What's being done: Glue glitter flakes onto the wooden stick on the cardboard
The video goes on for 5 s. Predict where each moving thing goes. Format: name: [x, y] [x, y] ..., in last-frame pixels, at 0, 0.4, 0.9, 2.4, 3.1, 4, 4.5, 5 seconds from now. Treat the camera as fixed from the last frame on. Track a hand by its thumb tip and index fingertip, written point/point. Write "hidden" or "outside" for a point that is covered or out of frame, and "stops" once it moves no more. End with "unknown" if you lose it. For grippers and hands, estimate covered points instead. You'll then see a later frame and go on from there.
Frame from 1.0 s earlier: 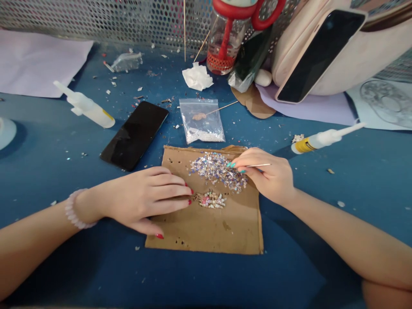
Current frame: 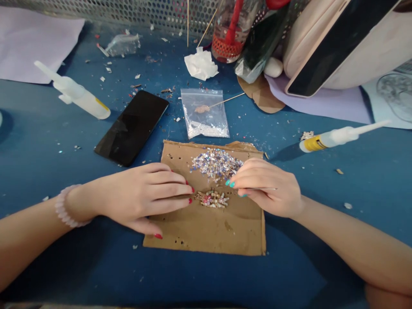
metal tweezers: [250, 188] [250, 189] [249, 188] [247, 188] [247, 187] [254, 192] [253, 206] [246, 208]
left hand: [165, 235]/[190, 202] [166, 234]/[190, 201] [166, 235]/[191, 202] [168, 228]/[190, 201] [169, 225]/[191, 201] [172, 229]/[191, 199] stops
right hand: [238, 190]/[232, 190] [238, 191]/[232, 192] [239, 191]/[232, 192] [233, 193]/[229, 191] [233, 190]/[230, 190] [241, 195]/[235, 195] [235, 209]/[231, 205] [227, 212]/[225, 208]

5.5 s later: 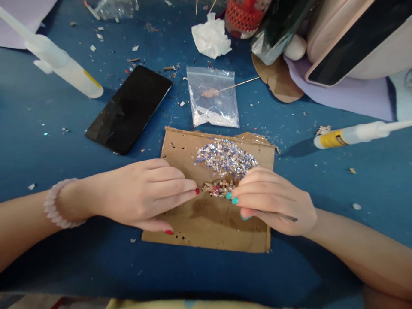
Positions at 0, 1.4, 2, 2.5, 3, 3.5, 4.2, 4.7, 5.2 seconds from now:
left hand: [175, 227]/[194, 194] [177, 220]/[193, 192] stops

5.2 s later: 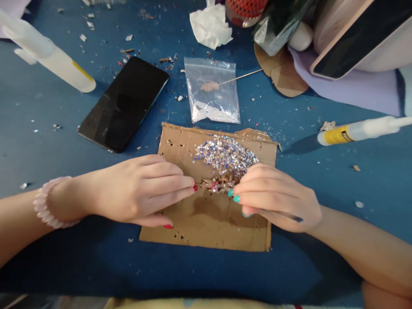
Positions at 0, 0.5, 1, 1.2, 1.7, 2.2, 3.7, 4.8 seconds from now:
metal tweezers: [263, 209] [263, 208] [262, 218] [264, 224] [263, 226] [265, 198] [248, 181] [252, 184]
right hand: [240, 207]/[240, 205] [239, 208]/[239, 205] [238, 212]/[239, 209] [237, 215]/[235, 210] [240, 218]/[236, 213] [239, 193]/[237, 194] [232, 180]/[230, 183] [234, 182]/[231, 186]

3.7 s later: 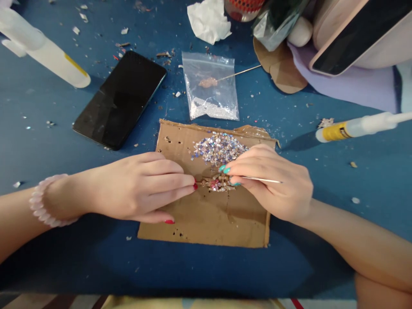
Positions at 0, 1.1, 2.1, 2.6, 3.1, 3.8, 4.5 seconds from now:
metal tweezers: [247, 178] [251, 180] [261, 213] [260, 218] [258, 220] [265, 219] [277, 177]
glitter-decorated wooden stick: [216, 184] [215, 184] [211, 176] [210, 176] [210, 175] [210, 177] [212, 185]
left hand: [176, 212]/[193, 189] [177, 212]/[193, 189] [173, 197]/[187, 179] [174, 196]/[187, 179] [173, 196]/[186, 180] [173, 197]/[186, 181] [172, 201]/[186, 187]
right hand: [231, 177]/[228, 179] [233, 179]/[230, 183] [234, 203]/[236, 202] [235, 206]/[236, 202] [237, 208]/[236, 208] [244, 210]/[241, 203] [251, 175]/[251, 177]

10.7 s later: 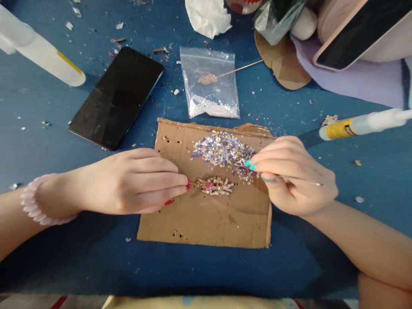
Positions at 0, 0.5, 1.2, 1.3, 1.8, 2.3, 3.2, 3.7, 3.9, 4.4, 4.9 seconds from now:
metal tweezers: [281, 176] [270, 175] [274, 171] [274, 175] [270, 175] [270, 172] [274, 170] [277, 199] [274, 213] [269, 213] [267, 215]
right hand: [258, 171]/[254, 178] [247, 172]/[246, 172] [254, 167]/[251, 172] [253, 173]/[250, 174] [247, 173]/[245, 175] [250, 172]/[245, 174] [253, 169]/[249, 176] [249, 199]/[245, 199] [243, 209]/[244, 208] [238, 209]/[240, 208] [238, 211]/[238, 209]

